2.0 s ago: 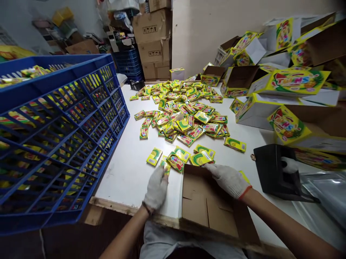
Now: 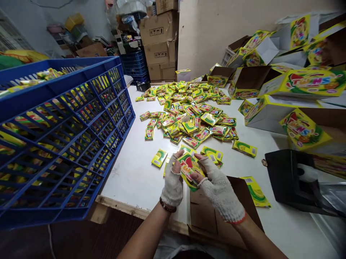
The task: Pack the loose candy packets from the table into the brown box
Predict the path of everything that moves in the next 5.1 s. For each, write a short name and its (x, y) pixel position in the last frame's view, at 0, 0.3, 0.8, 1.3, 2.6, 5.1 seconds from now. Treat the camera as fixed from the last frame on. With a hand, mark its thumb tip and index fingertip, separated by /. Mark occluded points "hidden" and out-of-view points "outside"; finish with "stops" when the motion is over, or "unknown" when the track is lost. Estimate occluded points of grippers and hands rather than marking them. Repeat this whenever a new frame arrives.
stack of yellow candy packets: (189, 168) (187, 176) (194, 188) (188, 177) (181, 156) (212, 223)
right hand: (191, 170)/(192, 158) (193, 174)/(191, 170) (195, 183)/(194, 176) (190, 173)/(188, 175) unknown

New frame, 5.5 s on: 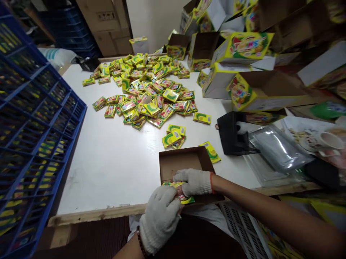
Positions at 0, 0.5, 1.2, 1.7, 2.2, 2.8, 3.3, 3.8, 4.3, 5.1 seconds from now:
stack of yellow candy packets: (180, 192) (186, 193) (188, 196) (184, 192) stops
yellow candy packet: (211, 152) (211, 152) (217, 170) (186, 167) (187, 162) (190, 164) (197, 186) (199, 186) stops
stack of yellow candy packets: (174, 137) (174, 137) (174, 137) (174, 137) (174, 137) (174, 137) (174, 137) (174, 137) (174, 137) (189, 127)
left hand: (180, 203)/(183, 205) (173, 200)/(184, 186) (177, 196)/(188, 189) (180, 197)/(187, 191) (178, 177)/(177, 164) (185, 173)/(183, 157) (187, 204)/(188, 183) (181, 197)/(186, 183) (180, 189)/(186, 174) (178, 128)/(181, 127)
right hand: (176, 194)/(174, 190) (209, 149)/(208, 139) (229, 177)/(225, 167) (203, 168)/(200, 168) (196, 169)/(189, 160) (200, 169)/(190, 156) (209, 192)/(203, 185) unknown

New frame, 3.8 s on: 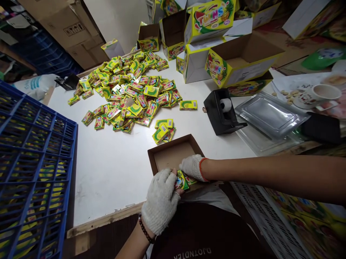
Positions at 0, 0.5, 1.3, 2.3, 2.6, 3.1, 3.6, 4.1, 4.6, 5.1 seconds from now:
stack of yellow candy packets: (164, 132) (164, 132) (175, 118) (172, 118) (168, 128) (167, 113) (169, 123) (168, 122) (174, 162) (167, 167)
left hand: (175, 188)/(177, 174) (170, 181)/(174, 166) (164, 122)/(167, 120) (153, 120)/(157, 119) (146, 120)/(148, 116) (155, 111)/(157, 116) (158, 112)/(157, 111) (158, 109)/(159, 109) (176, 194)/(180, 191) (171, 190)/(172, 182)

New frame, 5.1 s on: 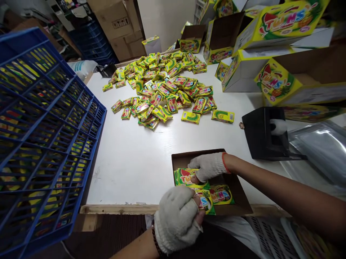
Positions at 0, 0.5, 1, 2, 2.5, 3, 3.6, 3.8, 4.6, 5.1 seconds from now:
yellow candy packet: (223, 116) (223, 116) (219, 126) (210, 177) (213, 180) (213, 174) stops
stack of yellow candy packets: hidden hidden hidden hidden hidden hidden (184, 116) (185, 119) (190, 130) (181, 117)
left hand: (202, 211)/(203, 201) (208, 202)/(202, 184) (206, 201)/(199, 184) (204, 194)/(195, 175) (202, 196)/(199, 178) (171, 117)/(172, 111) (173, 116)/(168, 121) (181, 122)/(172, 124) (163, 122)/(163, 118) (184, 115)/(175, 112)
right hand: (194, 182)/(195, 181) (206, 129)/(206, 128) (224, 127)/(221, 126) (212, 179)/(205, 176) (218, 180)/(210, 176) (188, 125)/(187, 114) (192, 116)/(187, 113) (187, 122)/(184, 121) (193, 127)/(189, 128) (190, 124)/(181, 111)

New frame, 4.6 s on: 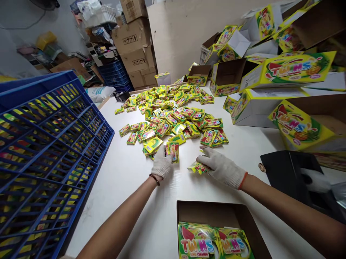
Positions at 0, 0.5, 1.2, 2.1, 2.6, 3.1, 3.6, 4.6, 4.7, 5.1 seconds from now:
stack of yellow candy packets: (199, 167) (190, 157) (190, 170) (192, 168) (206, 165) (192, 158) (197, 149) (195, 163) stops
left hand: (170, 153)/(169, 149) (194, 157)/(183, 148) (201, 191)/(182, 159) (194, 167)/(184, 159) (179, 163)/(171, 152) (159, 149)/(155, 141) (182, 145)/(186, 151) (183, 148)/(185, 146) (187, 154)/(184, 147) (188, 150)/(183, 145)
right hand: (204, 165)/(199, 164) (200, 166)/(190, 151) (222, 182)/(201, 177) (208, 170)/(192, 158) (202, 162)/(202, 163) (193, 165)/(192, 158) (194, 141)/(191, 143) (196, 172)/(193, 148) (195, 173)/(193, 147) (191, 172)/(190, 152)

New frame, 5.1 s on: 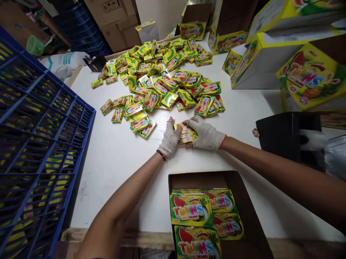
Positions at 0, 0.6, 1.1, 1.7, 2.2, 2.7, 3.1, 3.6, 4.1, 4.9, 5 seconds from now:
stack of yellow candy packets: (186, 134) (210, 193) (197, 191) (189, 183) (187, 181) (187, 181) (193, 181) stops
yellow candy packet: (204, 105) (204, 105) (204, 105) (204, 105) (204, 105) (204, 105) (204, 105) (204, 105) (212, 122) (228, 157) (231, 162)
yellow candy packet: hidden hidden hidden hidden (215, 105) (215, 105) (215, 105) (215, 105) (221, 110) (238, 124) (238, 124)
left hand: (179, 122)/(174, 117) (220, 254)/(209, 215) (216, 256)/(206, 218) (219, 258)/(206, 220) (208, 244)/(205, 218) (191, 205)/(189, 188) (200, 206)/(203, 185) (203, 207)/(204, 185) stops
right hand: (183, 145)/(182, 124) (217, 217)/(198, 180) (200, 206)/(185, 182) (178, 193)/(187, 187) (185, 181)/(190, 176) (195, 175)/(193, 182) (210, 207)/(201, 194) (213, 160)/(207, 163) unknown

